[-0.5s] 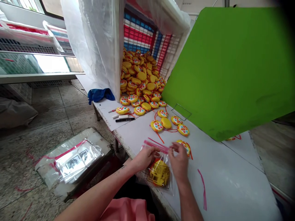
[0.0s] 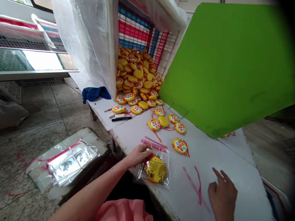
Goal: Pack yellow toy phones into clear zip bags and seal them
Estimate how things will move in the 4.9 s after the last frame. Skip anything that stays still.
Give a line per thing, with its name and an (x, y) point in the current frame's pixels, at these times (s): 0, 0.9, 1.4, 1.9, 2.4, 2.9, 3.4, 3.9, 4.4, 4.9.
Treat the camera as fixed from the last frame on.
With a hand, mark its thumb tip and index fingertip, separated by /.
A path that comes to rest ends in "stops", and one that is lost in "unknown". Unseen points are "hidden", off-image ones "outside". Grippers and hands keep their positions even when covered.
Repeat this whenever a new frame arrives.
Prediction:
yellow toy phone in clear bag: (156, 169) (158, 168) (158, 169) (266, 173) hidden hidden hidden hidden hidden hidden
yellow toy phone: (180, 145) (180, 145) (180, 145) (180, 145) (175, 145) (180, 146) (170, 145) (158, 154) (157, 172) (155, 169)
pink peel-off strip: (195, 187) (179, 187) stops
left hand: (153, 151)/(153, 151) (151, 151)/(154, 152) (152, 149)/(146, 158) (152, 157)/(154, 153) (156, 154)/(154, 152) (160, 160)/(160, 146) (159, 155)/(160, 151) (158, 153)/(159, 152) (162, 154)/(162, 153) (155, 149)/(154, 151)
right hand: (210, 179)/(209, 168) (173, 159)/(173, 157) (171, 157)/(171, 150) (240, 170)/(253, 166) (171, 146)/(175, 139) (180, 145)/(182, 139) (172, 148)/(174, 138) (166, 144)/(163, 142) (169, 148)/(169, 142) (168, 150)/(168, 141)

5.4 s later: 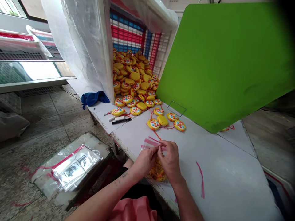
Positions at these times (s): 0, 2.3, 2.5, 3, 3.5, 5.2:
yellow toy phone: hidden (215, 145) (179, 131) (133, 133) stops
right hand: (162, 147)/(160, 140) (212, 145)/(214, 143) (179, 134)/(177, 127) (137, 136)/(133, 127) (168, 153)/(167, 153) (213, 181)/(213, 175)

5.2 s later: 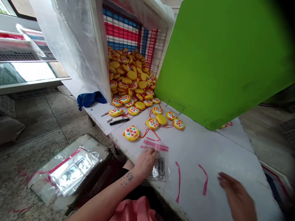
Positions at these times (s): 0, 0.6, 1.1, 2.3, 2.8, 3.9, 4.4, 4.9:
yellow toy phone: (153, 123) (153, 123) (154, 129) (162, 140) (159, 143) (156, 155) (158, 155) (159, 155)
clear zip bag: (156, 164) (157, 167) (154, 158) (155, 159) (156, 156) (156, 153) (158, 153) (159, 153)
left hand: (156, 159)/(158, 156) (156, 184)/(159, 165) (158, 170)/(154, 158) (159, 150)/(157, 149) (158, 146)/(158, 146) (154, 138)/(152, 140) (157, 139)/(159, 139) (156, 140)/(160, 141)
right hand: (213, 179)/(212, 172) (158, 136)/(154, 128) (154, 132)/(154, 123) (164, 135)/(162, 131) (166, 134)/(162, 134) (170, 138)/(168, 133) (158, 136)/(158, 135) (157, 137)/(158, 135)

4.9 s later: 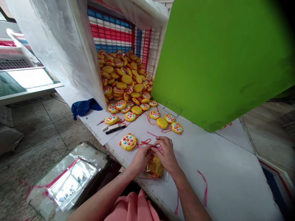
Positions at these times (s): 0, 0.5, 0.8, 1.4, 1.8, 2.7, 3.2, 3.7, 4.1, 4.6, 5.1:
yellow toy phone: (156, 167) (155, 168) (154, 167) (153, 167) (153, 167) (157, 168) (158, 168) (257, 166) hidden hidden hidden
clear zip bag: (155, 165) (155, 166) (154, 166) (154, 166) (153, 166) (157, 168) (158, 168) (262, 167) hidden hidden hidden
pink peel-off strip: (154, 145) (154, 149) (179, 154) (195, 196) (182, 199) stops
pink peel-off strip: (153, 134) (153, 134) (153, 134) (153, 134) (153, 134) (153, 134) (153, 134) (153, 134) (156, 137) (189, 215) hidden
left hand: (152, 151)/(157, 151) (153, 150)/(156, 151) (150, 149)/(151, 148) (151, 152)/(151, 151) (150, 151)/(151, 150) (149, 155)/(153, 155) (150, 152)/(152, 147) (153, 160)/(156, 156) (152, 159)/(154, 159) (154, 159)/(154, 157) (155, 157)/(154, 156)
right hand: (153, 147)/(154, 146) (159, 145)/(159, 147) (192, 155)/(192, 157) (191, 157)/(192, 157) (164, 155)/(162, 152) (170, 159)/(169, 158) (170, 156)/(171, 149) (245, 163)/(260, 164) (162, 138)/(163, 137) (204, 205)/(204, 205) (178, 131)/(181, 126)

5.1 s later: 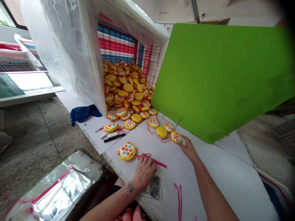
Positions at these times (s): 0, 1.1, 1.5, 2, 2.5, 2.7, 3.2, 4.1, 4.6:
yellow toy phone: (177, 138) (163, 159) (159, 170) (159, 170) (160, 176) (161, 186) (162, 188) (164, 189) (161, 188)
clear zip bag: (152, 182) (153, 183) (154, 183) (152, 187) (158, 188) (160, 184) (160, 183) (161, 184) (160, 186)
pink peel-off strip: hidden hidden hidden hidden (163, 167) (164, 166) (164, 165) (167, 164) (191, 204)
left hand: (155, 169)/(154, 167) (157, 171)/(159, 170) (157, 169)/(158, 167) (159, 175)/(158, 172) (161, 177)/(159, 173) (163, 173)/(162, 172) (156, 164)/(154, 163) (160, 167)/(164, 165) (156, 165)/(156, 165)
right hand: (178, 141)/(181, 135) (165, 160)/(166, 151) (163, 159)/(160, 156) (164, 171)/(162, 163) (169, 170)/(168, 161) (171, 168)/(171, 161) (178, 168)/(178, 162) (174, 162)/(173, 158) (201, 194)/(199, 189)

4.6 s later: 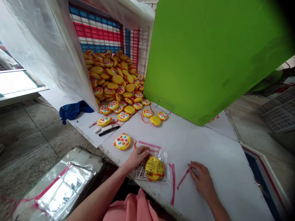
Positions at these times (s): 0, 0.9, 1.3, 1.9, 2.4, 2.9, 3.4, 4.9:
yellow toy phone: (154, 168) (156, 167) (156, 164) (255, 159) hidden hidden hidden hidden
yellow toy phone: (155, 121) (155, 121) (155, 121) (155, 121) (153, 121) (164, 143) (169, 153) (159, 156)
clear zip bag: (155, 167) (156, 167) (156, 164) (255, 159) hidden hidden hidden hidden
clear zip bag: hidden (143, 172) (143, 172) (149, 168) (150, 167) (150, 166) (150, 167) (154, 171)
left hand: (150, 150)/(150, 150) (149, 153)/(152, 154) (147, 151)/(144, 157) (153, 162)/(153, 162) (153, 160)/(154, 153) (153, 160)/(155, 152) (152, 150)/(150, 149) (158, 157)/(158, 156)
right hand: (192, 169)/(191, 165) (170, 157)/(168, 155) (171, 151)/(168, 150) (228, 159)/(240, 156) (151, 124)/(154, 117) (164, 146)/(164, 138) (169, 148)/(171, 145) (166, 151)/(162, 145)

